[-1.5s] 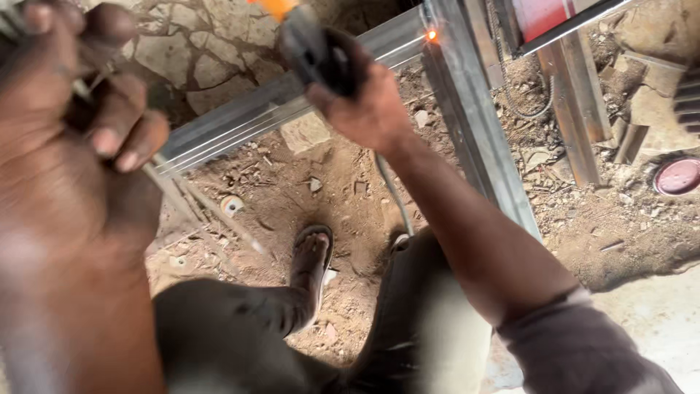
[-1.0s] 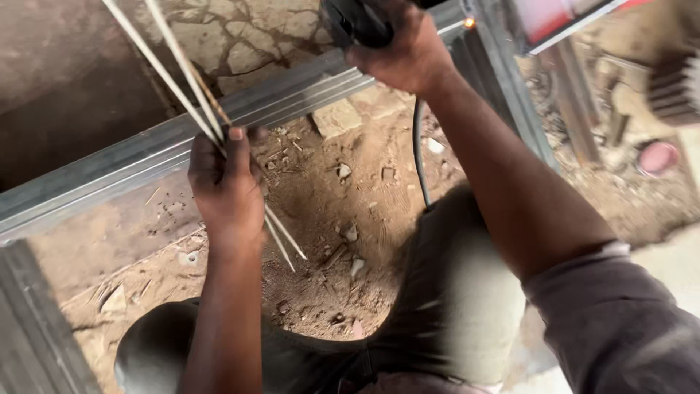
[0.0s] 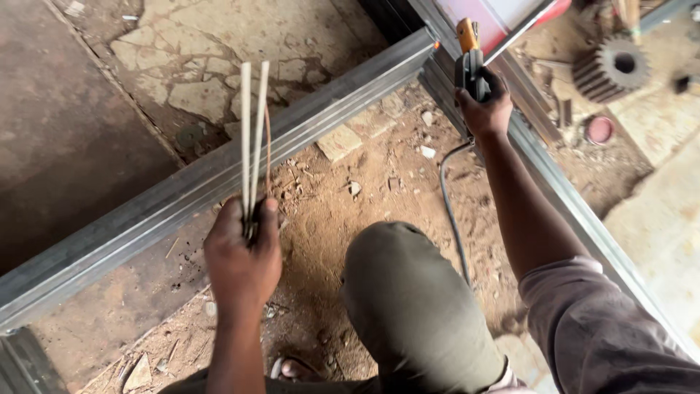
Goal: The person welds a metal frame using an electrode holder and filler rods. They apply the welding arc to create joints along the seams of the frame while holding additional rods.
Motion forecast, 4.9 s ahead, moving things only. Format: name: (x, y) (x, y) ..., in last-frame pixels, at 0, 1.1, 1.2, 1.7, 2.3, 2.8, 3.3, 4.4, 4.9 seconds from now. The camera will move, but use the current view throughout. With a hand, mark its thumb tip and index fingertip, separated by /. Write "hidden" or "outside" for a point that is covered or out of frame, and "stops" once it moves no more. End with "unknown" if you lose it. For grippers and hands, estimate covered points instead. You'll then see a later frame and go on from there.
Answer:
black and orange electrode holder: (471, 68) (452, 70) (453, 69) (454, 73) (454, 69) (457, 71) (452, 72) (467, 68) (453, 98)
bunch of welding rods: (253, 181) (408, 108) (412, 106) (420, 101) (425, 100) (421, 103) (426, 102) (395, 93) (113, 230)
left hand: (270, 207)/(270, 215) (427, 109)/(426, 115) (430, 104)/(429, 111) (439, 101)/(435, 109) (444, 99)/(441, 107) (440, 104)/(438, 112) (445, 99)/(441, 106) (414, 85)/(413, 93) (142, 217)/(135, 204)
right hand: (459, 93)/(480, 69) (443, 96)/(462, 73) (444, 96)/(462, 71) (445, 97)/(460, 76) (446, 96)/(465, 73) (445, 96)/(462, 74) (442, 97)/(462, 74) (469, 86)/(470, 72) (463, 62)/(453, 65)

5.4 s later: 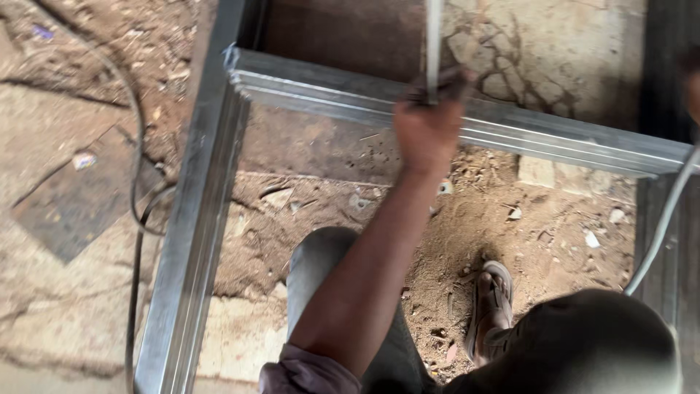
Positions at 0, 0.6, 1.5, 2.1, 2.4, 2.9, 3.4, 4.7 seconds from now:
black and orange electrode holder: (628, 151) (511, 9) (343, 137) (367, 82) (375, 70) (345, 109) (351, 105) (366, 79)
bunch of welding rods: (433, 71) (247, 59) (127, 158) (171, 143) (162, 146) (118, 172) (93, 186) (103, 164)
single grey welding electrode: hidden hidden (142, 155) (186, 143) (177, 151) (148, 160) (104, 188) (263, 52)
left hand: (471, 79)/(465, 74) (267, 61)/(278, 59) (87, 138)/(77, 120) (151, 119)/(153, 106) (98, 149)/(98, 137) (39, 180)/(26, 165) (10, 190)/outside (79, 125)/(91, 114)

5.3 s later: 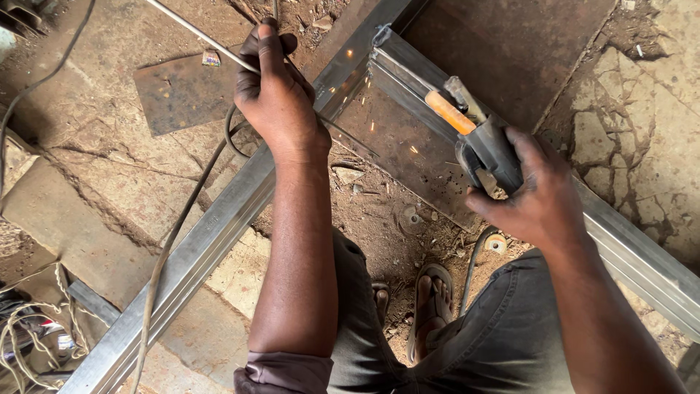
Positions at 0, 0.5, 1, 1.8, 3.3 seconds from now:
black and orange electrode holder: (481, 137) (496, 133) (514, 129) (495, 154) (488, 163)
bunch of welding rods: (257, 72) hidden hidden (311, 70) (317, 69)
single grey welding electrode: (407, 72) (419, 77) (432, 82) (414, 87) (407, 93)

